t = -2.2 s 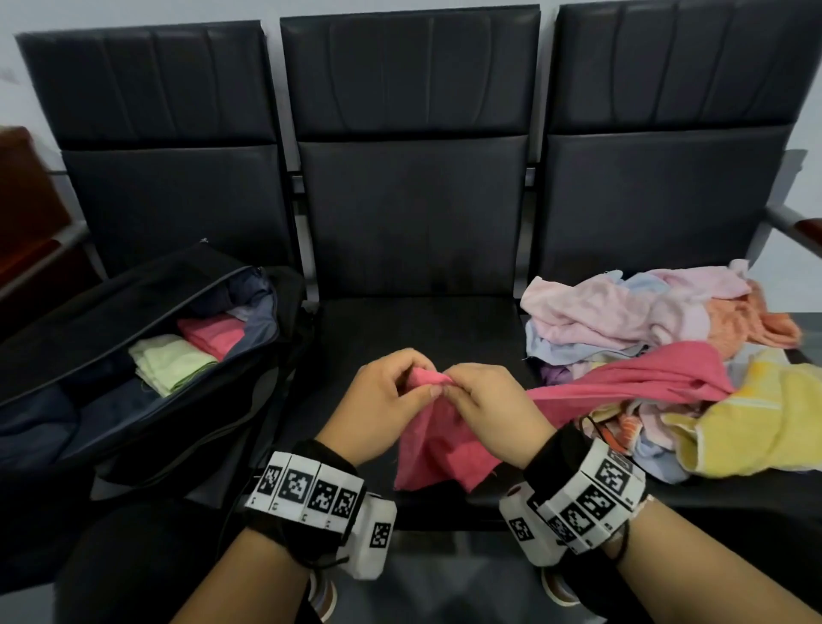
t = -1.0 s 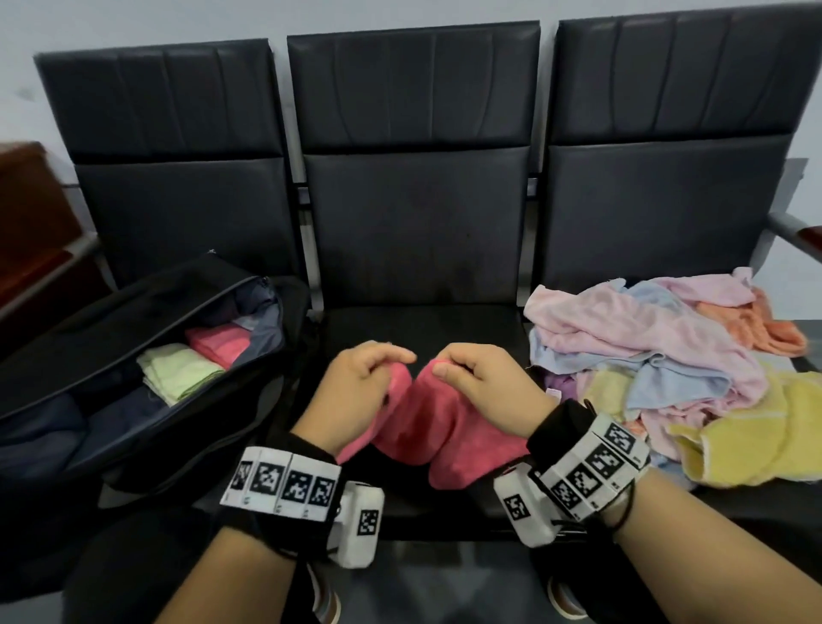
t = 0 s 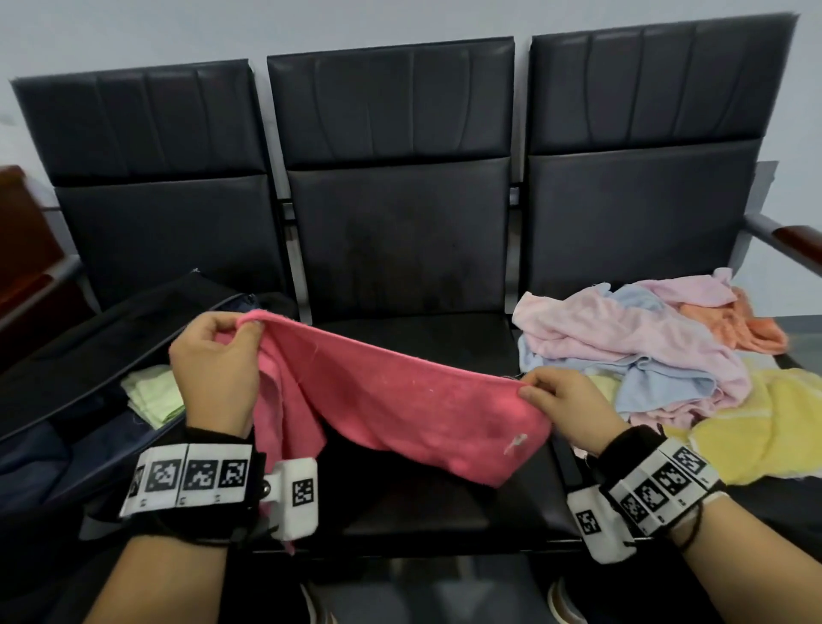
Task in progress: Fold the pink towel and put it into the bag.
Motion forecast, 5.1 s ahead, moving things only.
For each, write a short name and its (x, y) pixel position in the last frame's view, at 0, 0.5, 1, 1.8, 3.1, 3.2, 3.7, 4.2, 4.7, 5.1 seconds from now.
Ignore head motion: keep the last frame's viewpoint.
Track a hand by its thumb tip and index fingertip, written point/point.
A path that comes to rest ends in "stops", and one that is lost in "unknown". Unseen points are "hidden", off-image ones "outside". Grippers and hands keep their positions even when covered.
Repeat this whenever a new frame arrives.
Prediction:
pink towel: (385, 399) (391, 432) (389, 461) (357, 424) (378, 370) (377, 357) (399, 359) (393, 343) (408, 450) (409, 433)
left hand: (254, 316)/(252, 323) (374, 360)/(391, 350) (389, 384)/(400, 367) (286, 328)/(297, 314) (212, 324)/(230, 310) (194, 316)/(214, 303) (254, 274)/(268, 264) (253, 341)/(268, 334) (283, 454)/(298, 452) (300, 410)/(315, 402)
right hand: (520, 391)/(517, 397) (441, 386)/(427, 381) (392, 384)/(404, 391) (466, 447)/(484, 443) (554, 280)/(543, 275) (570, 270)/(557, 270) (515, 245)/(505, 245) (524, 317)/(514, 316) (513, 412)/(507, 409) (498, 375)/(490, 373)

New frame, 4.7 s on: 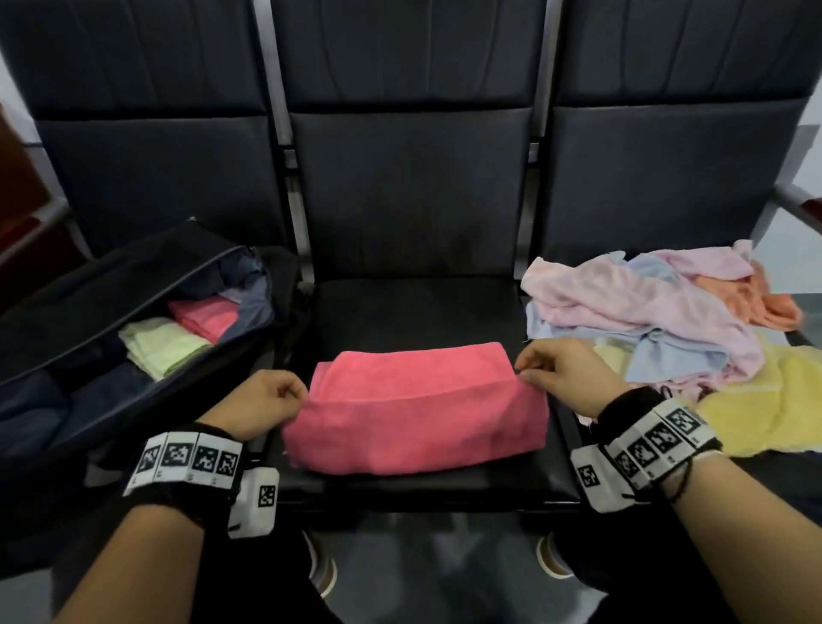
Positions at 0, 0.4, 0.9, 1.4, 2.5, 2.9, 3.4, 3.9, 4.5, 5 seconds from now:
pink towel: (415, 412) (414, 395) (417, 396) (415, 395) (382, 403) (387, 405) (386, 400) (389, 394) (402, 392) (419, 413)
left hand: (288, 411)/(303, 410) (304, 367)/(320, 361) (324, 360)/(321, 350) (314, 406)/(323, 383) (350, 386)/(360, 399) (352, 411)/(351, 384) (343, 413)/(360, 396) (365, 430)/(377, 422) (360, 425)/(364, 410) (373, 401)/(371, 404)
right hand: (523, 379)/(518, 375) (507, 341)/(499, 339) (489, 349)/(476, 335) (504, 388)/(512, 388) (373, 394)/(370, 368) (418, 414)/(405, 391) (422, 458)/(396, 439) (425, 431)/(412, 413) (452, 407)/(446, 399) (462, 393)/(465, 390)

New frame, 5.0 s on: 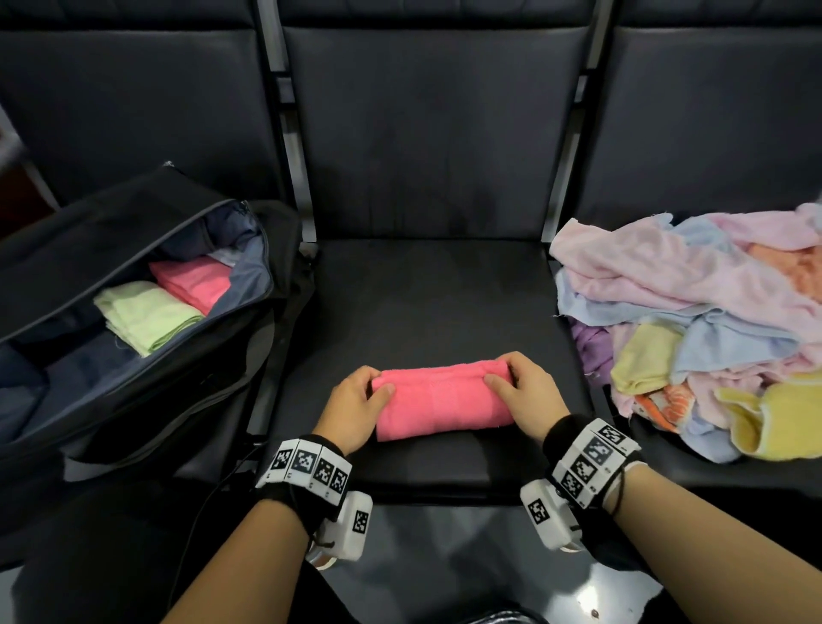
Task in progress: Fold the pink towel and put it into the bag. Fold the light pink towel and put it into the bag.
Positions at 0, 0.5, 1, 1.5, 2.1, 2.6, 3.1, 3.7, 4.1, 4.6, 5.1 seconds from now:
pink towel: (441, 399) (442, 404) (449, 393) (441, 383) (208, 309) (130, 357) (113, 346) (111, 355) (84, 351) stops
left hand: (389, 385)/(387, 388) (389, 389)/(379, 390) (441, 425)/(433, 347) (448, 393)/(449, 353) (182, 301)/(183, 292) (94, 342)/(112, 353) (74, 339)/(95, 335) (97, 351)/(94, 357) (195, 256)/(201, 241) (625, 297)/(645, 286) (664, 306)/(681, 293)
right hand: (489, 378)/(493, 374) (479, 385)/(493, 385) (472, 383)/(478, 366) (445, 337)/(430, 316) (211, 317)/(222, 279) (97, 332)/(109, 328) (91, 325)/(90, 317) (109, 352)/(113, 340) (283, 249)/(270, 239) (737, 306)/(723, 279) (752, 316)/(748, 311)

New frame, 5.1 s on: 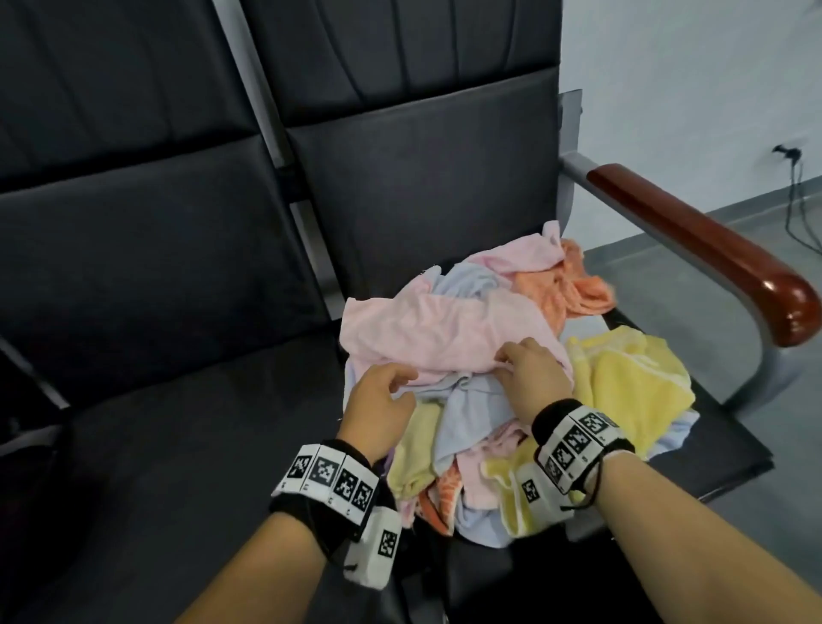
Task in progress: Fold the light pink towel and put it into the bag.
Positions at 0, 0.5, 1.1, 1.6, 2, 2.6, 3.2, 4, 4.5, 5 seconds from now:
light pink towel: (450, 332) (435, 341) (177, 509) (265, 525) (255, 553) (238, 559) (233, 572) (214, 588) (181, 582) (207, 584)
left hand: (406, 395)/(417, 376) (395, 433)/(402, 401) outside (33, 579)/(19, 543) outside outside outside outside outside outside
right hand: (499, 368)/(499, 360) (381, 408)/(378, 416) (180, 557)/(151, 575) (262, 492)/(250, 499) (221, 621)/(203, 595) outside/(152, 614) (160, 579)/(127, 592) (170, 556)/(158, 569) (253, 538)/(238, 541) (105, 597)/(75, 616)

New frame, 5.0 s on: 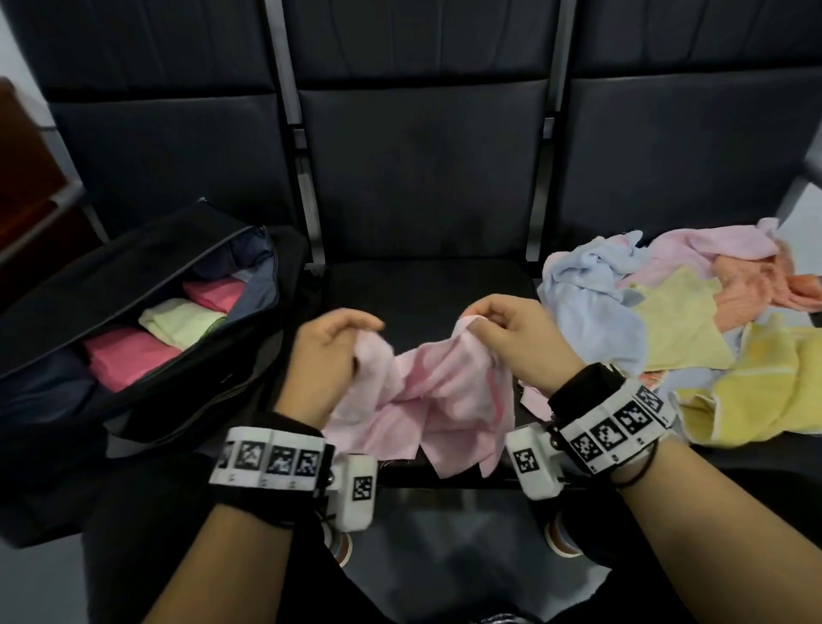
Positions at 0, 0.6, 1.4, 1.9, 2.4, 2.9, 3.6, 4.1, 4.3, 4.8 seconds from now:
light pink towel: (430, 392) (447, 395) (441, 330) (447, 387) (447, 396) (424, 380) (368, 355) (378, 316) (388, 318) (419, 352)
left hand: (352, 337)/(378, 323) (416, 340)/(420, 346) (366, 239)/(375, 242) (430, 330)/(436, 318) (429, 348)/(454, 334) (392, 324)/(413, 314) (258, 262)/(278, 241) (195, 244)/(211, 221) (193, 242)/(214, 219) (164, 212)/(190, 187)
right hand: (474, 323)/(462, 325) (493, 351)/(484, 352) (553, 295)/(538, 290) (437, 343)/(439, 345) (430, 344)/(443, 346) (445, 382)/(461, 384) (494, 383)/(496, 380) (544, 234)/(540, 234) (550, 243)/(547, 245) (636, 176)/(632, 155)

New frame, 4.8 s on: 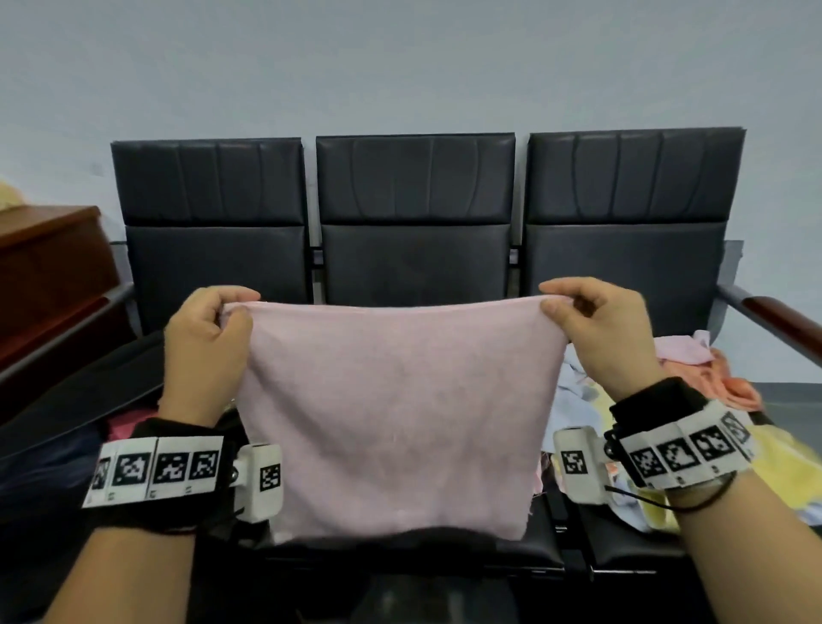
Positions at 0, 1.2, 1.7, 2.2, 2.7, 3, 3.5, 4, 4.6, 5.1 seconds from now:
light pink towel: (401, 418) (405, 470) (410, 457) (411, 469) (427, 474) (402, 470) (384, 471) (386, 470) (374, 472) (374, 456)
left hand: (236, 315)/(255, 300) (292, 468)/(304, 464) (322, 418)/(330, 413) (321, 462)/(327, 452) (332, 480)/(344, 480) (346, 458)/(354, 455) (351, 462)/(349, 449) (353, 480)/(369, 456) (323, 489)/(340, 466) (365, 493)/(374, 482)
right hand: (545, 302)/(539, 289) (506, 444)/(502, 446) (497, 410)/(496, 410) (494, 450)/(503, 445) (512, 452)/(520, 452) (463, 433)/(459, 428) (401, 451)/(399, 437) (410, 483)/(400, 469) (408, 520)/(386, 507) (406, 488)/(396, 482)

